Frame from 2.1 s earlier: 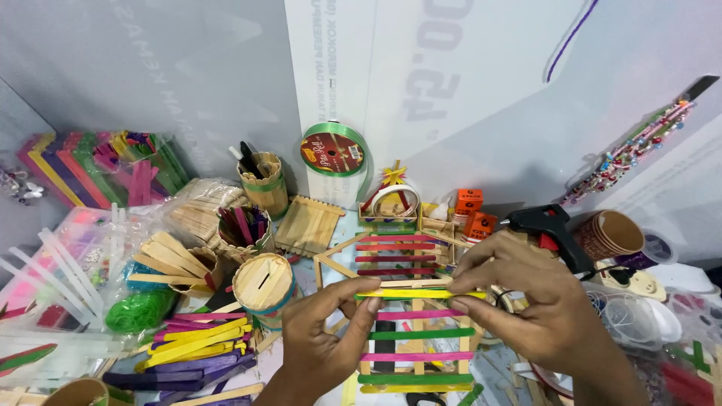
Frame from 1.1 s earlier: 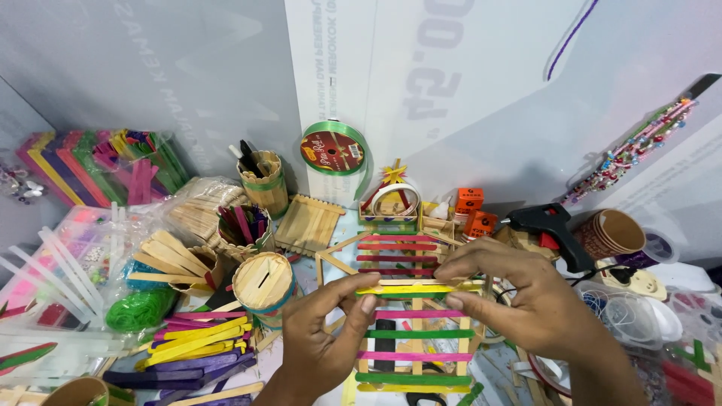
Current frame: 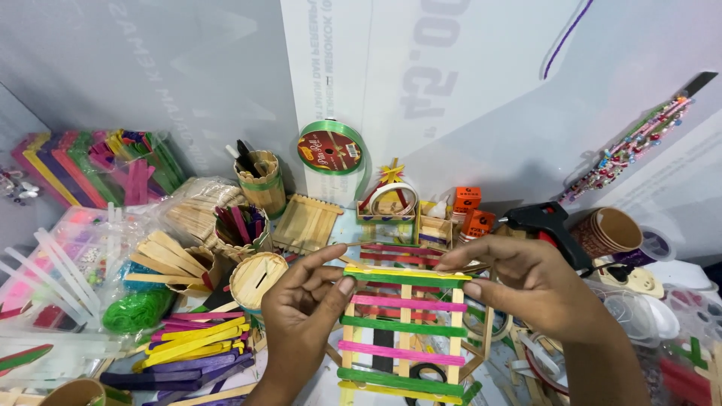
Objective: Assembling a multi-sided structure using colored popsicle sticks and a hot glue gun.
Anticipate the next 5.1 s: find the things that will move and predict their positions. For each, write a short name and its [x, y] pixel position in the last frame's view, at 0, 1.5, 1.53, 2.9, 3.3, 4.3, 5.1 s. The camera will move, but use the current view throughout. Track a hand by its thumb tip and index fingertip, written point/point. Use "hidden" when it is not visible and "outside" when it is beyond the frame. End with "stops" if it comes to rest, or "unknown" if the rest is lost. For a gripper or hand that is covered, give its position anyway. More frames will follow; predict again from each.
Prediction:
yellow popsicle stick: [406, 272] [407, 296] [406, 296] [407, 262] [409, 257] [411, 258] [412, 298]
left hand: [349, 281]/[343, 249] [371, 306]/[369, 290] [371, 306]/[369, 292] [382, 303]/[355, 240] [383, 303]/[364, 247] [381, 301]/[362, 247] [377, 304]/[374, 289]
right hand: [465, 282]/[443, 261] [441, 305]/[435, 291] [441, 305]/[434, 292] [434, 267]/[433, 262] [438, 266]/[436, 259] [437, 269]/[437, 261] [429, 303]/[415, 291]

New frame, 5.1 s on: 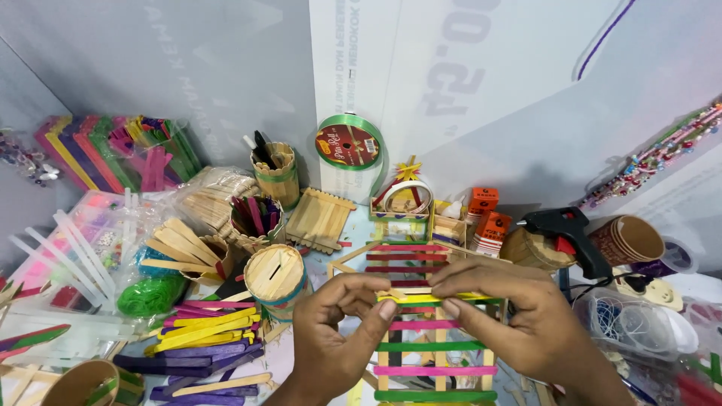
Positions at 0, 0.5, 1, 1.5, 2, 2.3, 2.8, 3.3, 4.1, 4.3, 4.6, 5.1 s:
hexagonal popsicle stick structure: [424, 318] [422, 299] [435, 243] [444, 229] [437, 236] [430, 239] [425, 229] [424, 230] [436, 228] [428, 228] [419, 239] [425, 308]
yellow popsicle stick: [429, 299] [440, 322] [446, 326] [441, 317] [444, 317] [441, 316] [440, 316] [439, 317] [433, 314] [433, 310] [433, 306] [427, 291]
left hand: [393, 303]/[389, 287] [393, 321]/[393, 304] [401, 332]/[400, 303] [401, 324]/[396, 295] [404, 324]/[399, 289] [392, 318]/[401, 291] [386, 314]/[405, 298] [384, 314]/[402, 296] [383, 306]/[369, 261] [384, 305]/[371, 262] [388, 310]/[375, 264] [394, 316]/[376, 261]
right hand: [446, 304]/[432, 292] [458, 327]/[435, 283] [456, 338]/[444, 287] [457, 325]/[459, 311] [457, 328]/[462, 312] [454, 327]/[458, 311] [453, 326]/[458, 311] [452, 325]/[456, 309] [451, 331]/[446, 290] [454, 323]/[446, 293] [462, 316]/[450, 293] [460, 302]/[457, 298]

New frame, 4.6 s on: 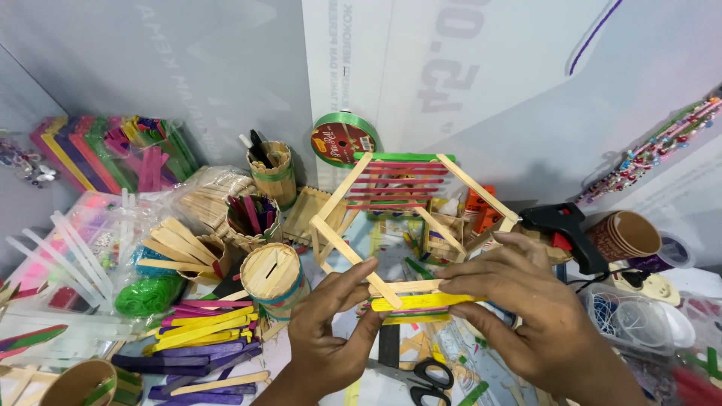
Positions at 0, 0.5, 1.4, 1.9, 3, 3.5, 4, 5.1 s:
hexagonal popsicle stick structure: [413, 235] [418, 304] [410, 316] [408, 313] [404, 274] [404, 259] [401, 257] [417, 268]
yellow popsicle stick: [426, 301] [421, 287] [406, 272] [409, 267] [403, 217] [383, 203] [385, 201] [413, 193]
left hand: [382, 306]/[369, 261] [388, 312]/[370, 258] [373, 287]/[366, 244] [370, 286]/[361, 243] [358, 275]/[348, 221] [369, 278]/[345, 222] [368, 289]/[338, 217] [361, 268]/[345, 224]
right hand: [456, 311]/[444, 289] [453, 297]/[450, 293] [437, 284]/[431, 270] [467, 278]/[454, 259] [463, 238]/[458, 214] [462, 251]/[449, 237] [462, 270]/[452, 251] [470, 238]/[471, 229]

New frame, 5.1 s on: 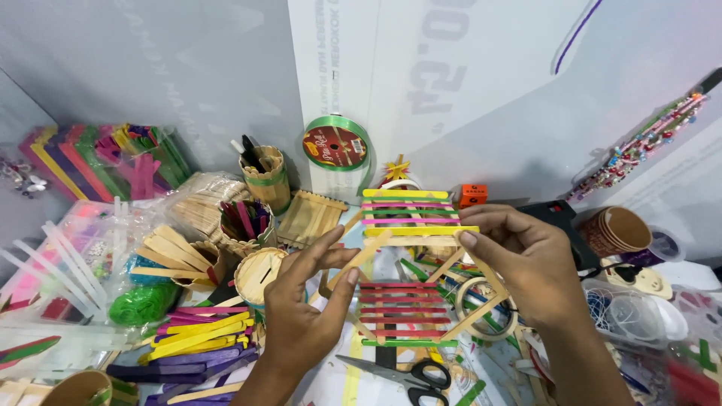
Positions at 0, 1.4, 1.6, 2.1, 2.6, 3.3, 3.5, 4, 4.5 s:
yellow popsicle stick: [405, 194] [415, 192] [420, 191] [414, 192] [413, 193] [406, 194] [405, 195] stops
left hand: [355, 270]/[339, 227] [377, 250]/[361, 199] [378, 241]/[375, 199] [342, 226]/[357, 198] [373, 249]/[365, 208] [372, 255]/[363, 215] [364, 252]/[357, 212] [355, 248]/[352, 215] [362, 247]/[361, 232]
right hand: [463, 238]/[463, 228] [459, 235]/[465, 198] [456, 239]/[463, 196] [471, 237]/[462, 212] [467, 246]/[464, 227] [463, 255]/[457, 222] [462, 256]/[456, 230] [463, 261]/[457, 243] [474, 245]/[467, 240]

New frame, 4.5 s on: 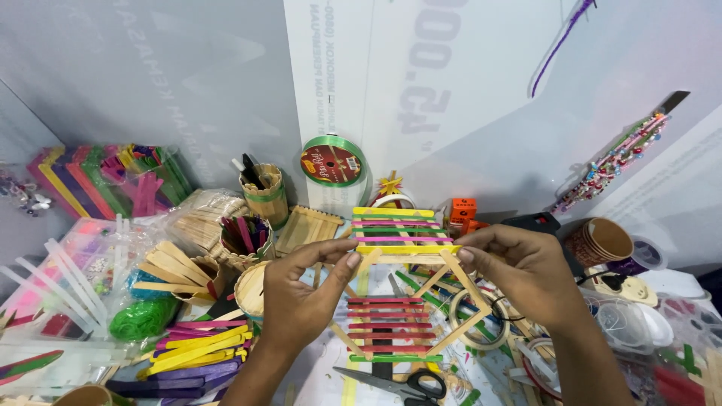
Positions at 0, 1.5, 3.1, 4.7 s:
hexagonal popsicle stick structure: [400, 283] [399, 267] [396, 289] [401, 296]
yellow popsicle stick: [394, 212] [399, 202] [380, 237] hidden
left hand: [356, 257]/[355, 243] [354, 272]/[360, 265] [367, 261]/[351, 222] [368, 265]/[353, 217]
right hand: [462, 254]/[456, 249] [463, 270]/[460, 281] [399, 237]/[395, 228] unknown

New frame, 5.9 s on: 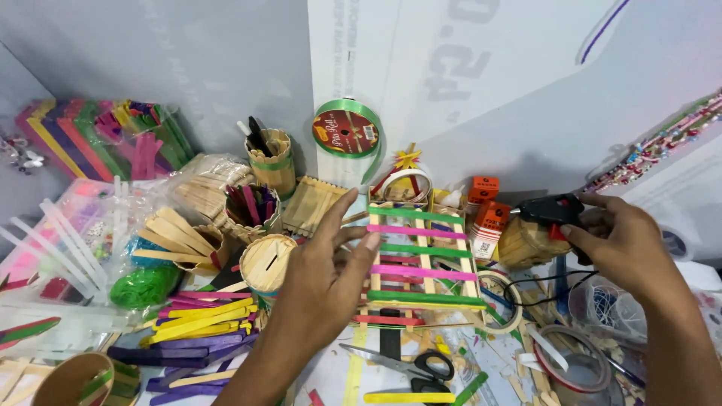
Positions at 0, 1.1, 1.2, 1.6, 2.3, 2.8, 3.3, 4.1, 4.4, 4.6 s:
black hot glue gun: [557, 214] [575, 196] [580, 190] [584, 183] [567, 178] [559, 197] [556, 205] [571, 208] stops
yellow popsicle stick: [410, 397] hidden hidden [368, 230] [442, 197] [437, 203] [438, 202] [421, 185] [428, 185] [427, 189]
right hand: [568, 228]/[582, 195] [584, 214]/[596, 181] [588, 208]/[602, 176] [593, 199]/[610, 171] [575, 198]/[594, 168] [568, 208]/[590, 188] [536, 201]/[544, 182] [462, 206]/[451, 198] [464, 195]/[455, 188] [466, 197]/[458, 186]

